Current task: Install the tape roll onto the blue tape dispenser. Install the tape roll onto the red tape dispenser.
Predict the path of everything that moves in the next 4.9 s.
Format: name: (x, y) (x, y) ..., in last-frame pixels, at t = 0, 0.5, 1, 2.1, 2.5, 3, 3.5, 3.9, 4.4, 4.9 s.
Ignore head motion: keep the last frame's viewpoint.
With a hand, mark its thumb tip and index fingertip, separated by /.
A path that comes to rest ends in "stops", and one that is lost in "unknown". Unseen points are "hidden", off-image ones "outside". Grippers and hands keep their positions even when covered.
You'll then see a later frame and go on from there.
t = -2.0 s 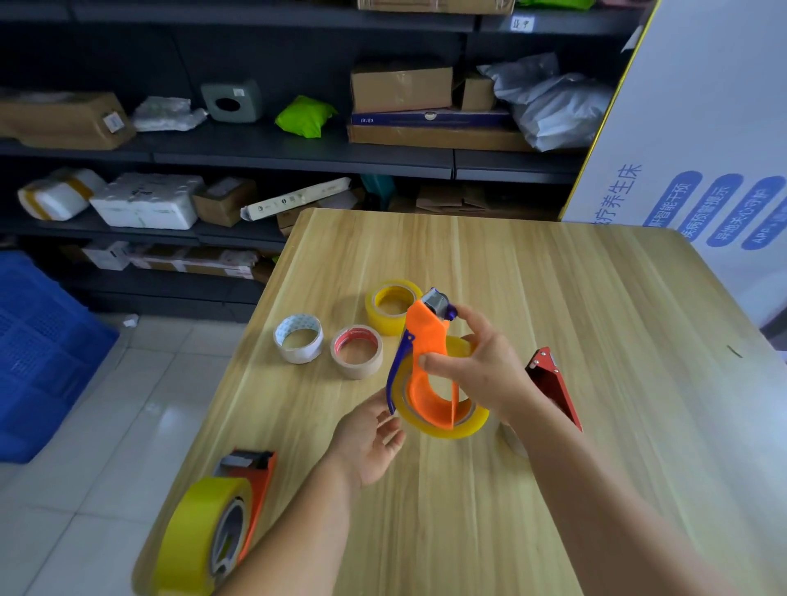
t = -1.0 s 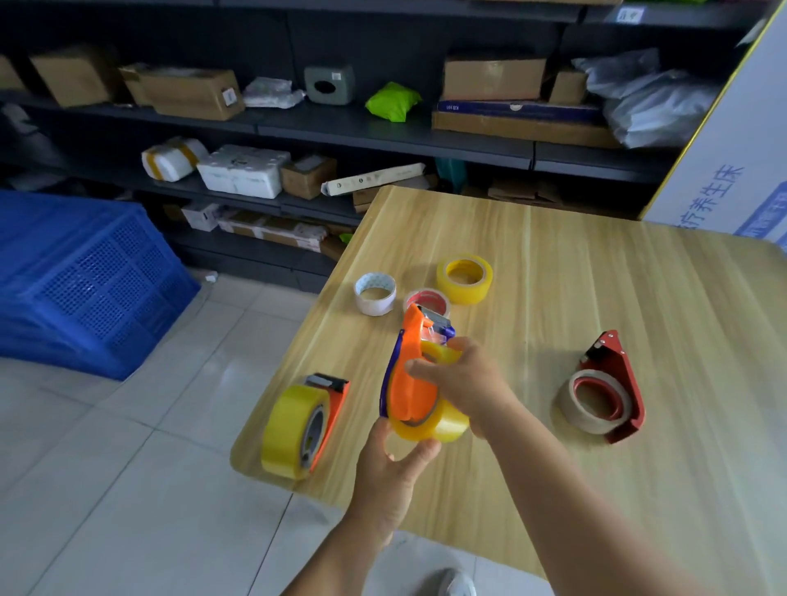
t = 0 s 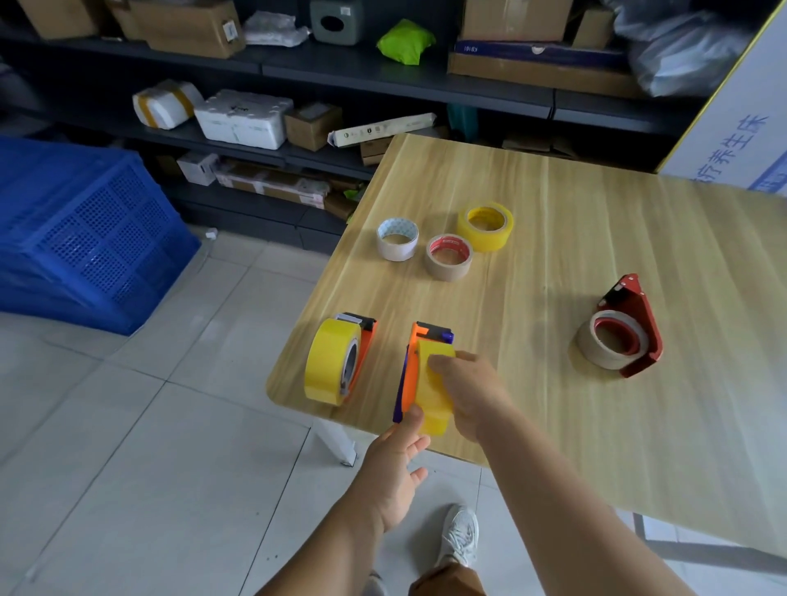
blue and orange tape dispenser with yellow roll: (425, 379) (423, 381) (425, 381) (397, 379) (386, 378) stops
red tape dispenser: (631, 324) (631, 324) (631, 324) (631, 324) (631, 324) (615, 311) (611, 307) (610, 309) (611, 339) (611, 339)
thin beige tape roll: (612, 339) (612, 339) (612, 339) (612, 339) (612, 339) (615, 328) (625, 325) (630, 306) (565, 265) (529, 262)
left hand: (419, 411)/(419, 413) (411, 393)/(421, 410) (416, 388)/(414, 407) (457, 366)/(462, 310) (586, 351)/(594, 303) (612, 353)/(597, 311) (638, 358)/(605, 298) (653, 335)/(602, 283) (574, 295)/(536, 242) (539, 282)/(507, 243)
right hand: (432, 368)/(428, 367) (418, 370)/(417, 367) (419, 359)/(418, 370) (479, 343)/(497, 322) (609, 336)/(615, 308) (648, 350)/(641, 293) (619, 355)/(627, 289) (611, 343)/(627, 277) (565, 289)/(564, 239) (536, 276)/(520, 240)

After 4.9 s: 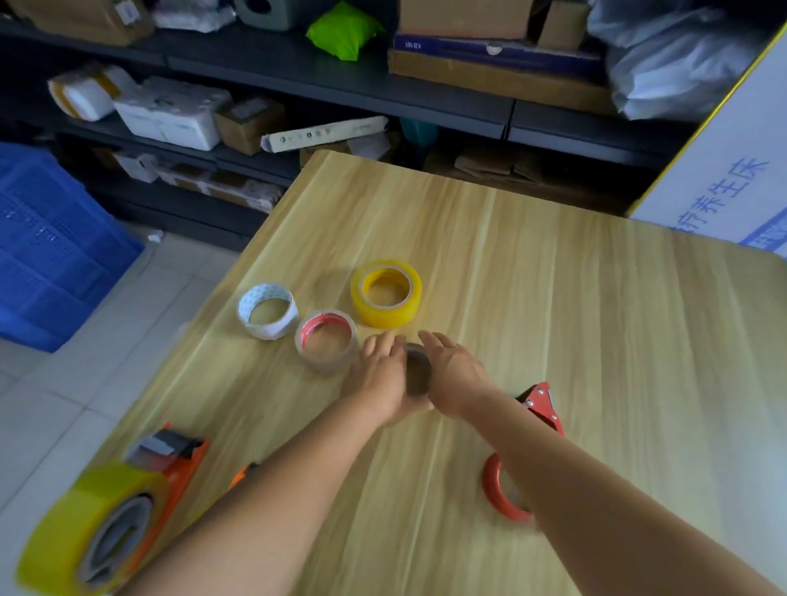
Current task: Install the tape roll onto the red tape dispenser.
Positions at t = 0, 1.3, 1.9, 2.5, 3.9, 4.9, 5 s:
yellow tape roll: (386, 292) (452, 308) (505, 398) (524, 444) (555, 486) (519, 493) (521, 485)
left hand: (431, 393)/(402, 328) (423, 312)/(422, 273) (489, 416)/(467, 355) (516, 442)/(477, 417) (547, 477)/(540, 461) (496, 413)/(499, 410) (498, 403)/(495, 411)
right hand: (430, 381)/(420, 325) (486, 324)/(489, 288) (550, 412)/(545, 353) (544, 483)/(553, 418) (567, 461)/(533, 439) (517, 479)/(530, 427) (518, 468)/(538, 423)

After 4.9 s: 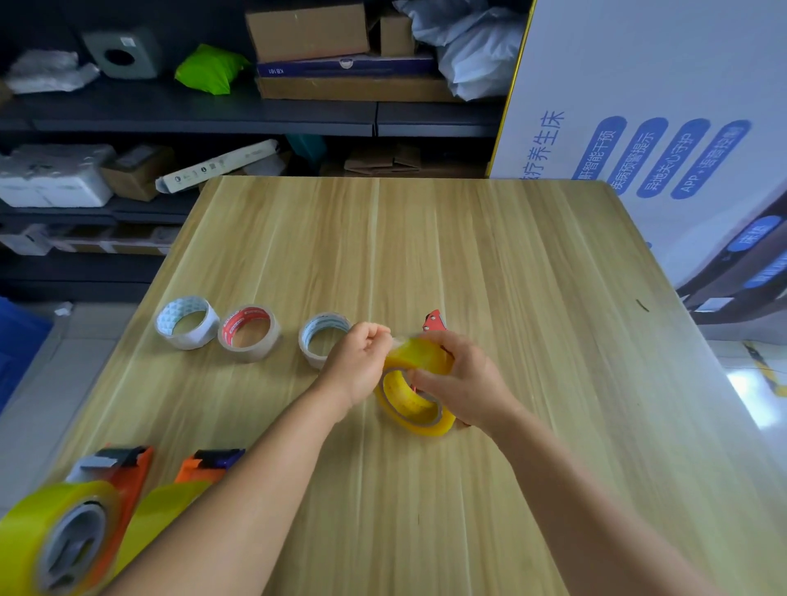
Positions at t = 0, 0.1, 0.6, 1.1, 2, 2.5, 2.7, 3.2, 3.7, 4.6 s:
red tape dispenser: (437, 334) (437, 334) (437, 334) (437, 334) (437, 334) (437, 334) (437, 334) (449, 356) (434, 359) (429, 377)
yellow tape roll: (417, 386) (417, 379) (413, 382) (382, 377) (433, 384) (440, 386) (438, 386) (440, 380) (427, 397) (447, 393)
left hand: (388, 333)/(392, 332) (386, 324)/(390, 334) (393, 365)/(381, 335) (403, 349)/(390, 361) (448, 425)/(393, 346) (456, 427)/(398, 347) (449, 426)/(396, 345) (450, 422)/(405, 336) (409, 403)/(388, 377) (425, 380)/(418, 373)
right hand: (410, 373)/(415, 335) (408, 364)/(420, 330) (419, 332)/(421, 330) (372, 404)/(386, 367) (446, 383)/(461, 345) (448, 367)/(455, 345) (478, 364)/(472, 351) (485, 382)/(458, 350) (434, 376)/(435, 360) (455, 385)/(449, 367)

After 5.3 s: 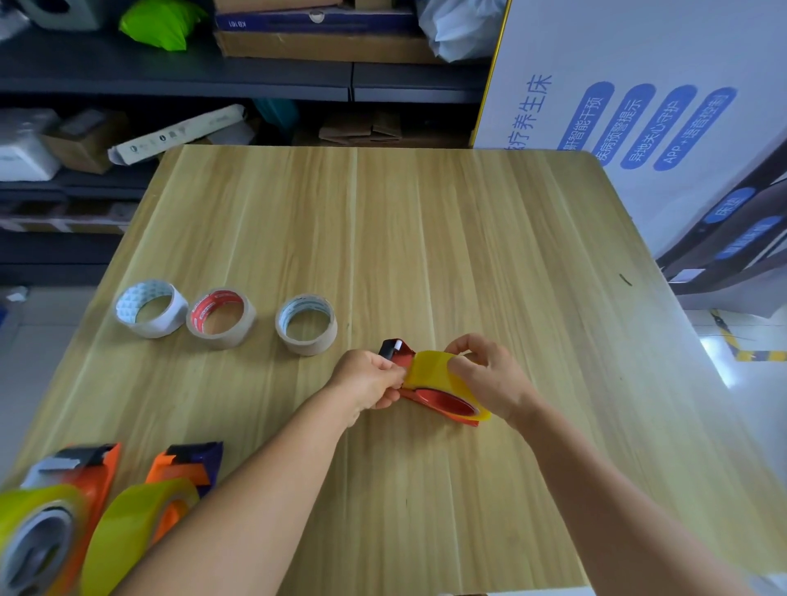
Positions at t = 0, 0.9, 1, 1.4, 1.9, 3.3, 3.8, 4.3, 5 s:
red tape dispenser: (430, 388) (430, 389) (430, 389) (433, 387) (441, 396) (423, 342) (422, 327) (440, 333) (458, 350)
yellow tape roll: (445, 383) (444, 383) (444, 384) (450, 385) (453, 384) (449, 358) (436, 332) (454, 331) (482, 357)
left hand: (404, 374)/(402, 376) (390, 373)/(402, 387) (394, 374)/(404, 387) (396, 362)/(401, 372) (408, 354)/(412, 354) (403, 283)/(403, 294) (404, 272)/(406, 283) (430, 211)/(421, 236) (396, 158)/(409, 169)
right hand: (453, 362)/(442, 359) (451, 359)/(439, 358) (453, 359)/(441, 358) (468, 369)/(456, 364) (440, 401)/(452, 375) (426, 382)/(447, 341) (410, 345)/(443, 272) (418, 333)/(450, 275) (432, 354)/(460, 287)

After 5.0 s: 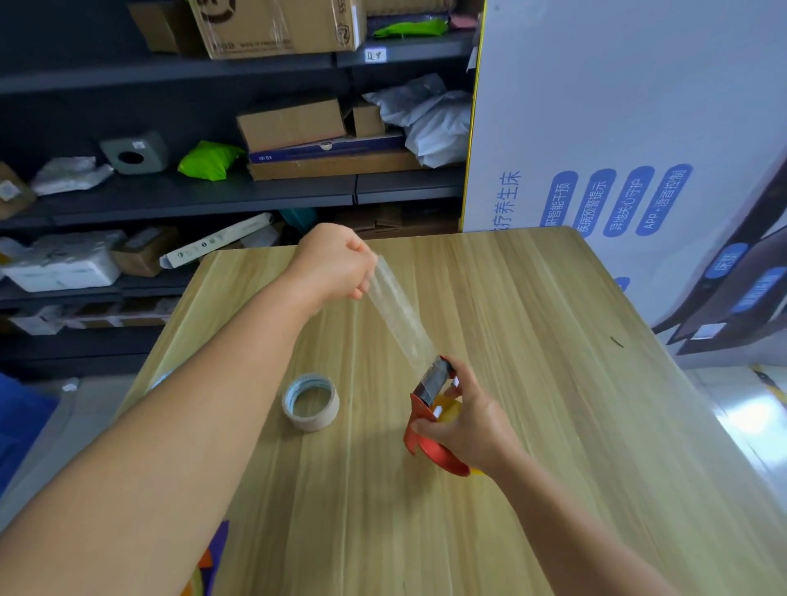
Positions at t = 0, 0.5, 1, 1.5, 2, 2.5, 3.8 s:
red tape dispenser: (434, 418) (434, 398) (403, 423) (351, 504) outside outside outside
yellow tape roll: (457, 424) (462, 416) (435, 440) (394, 543) outside outside outside
left hand: (364, 261)/(374, 268) (355, 396)/(350, 383) (365, 447)/(368, 431) (341, 575)/(343, 510) outside outside outside
right hand: (410, 422)/(434, 359) (416, 397)/(434, 327) (381, 405)/(394, 342) (325, 461)/(343, 408) outside/(283, 537) outside/(308, 556) (265, 562)/(285, 571)

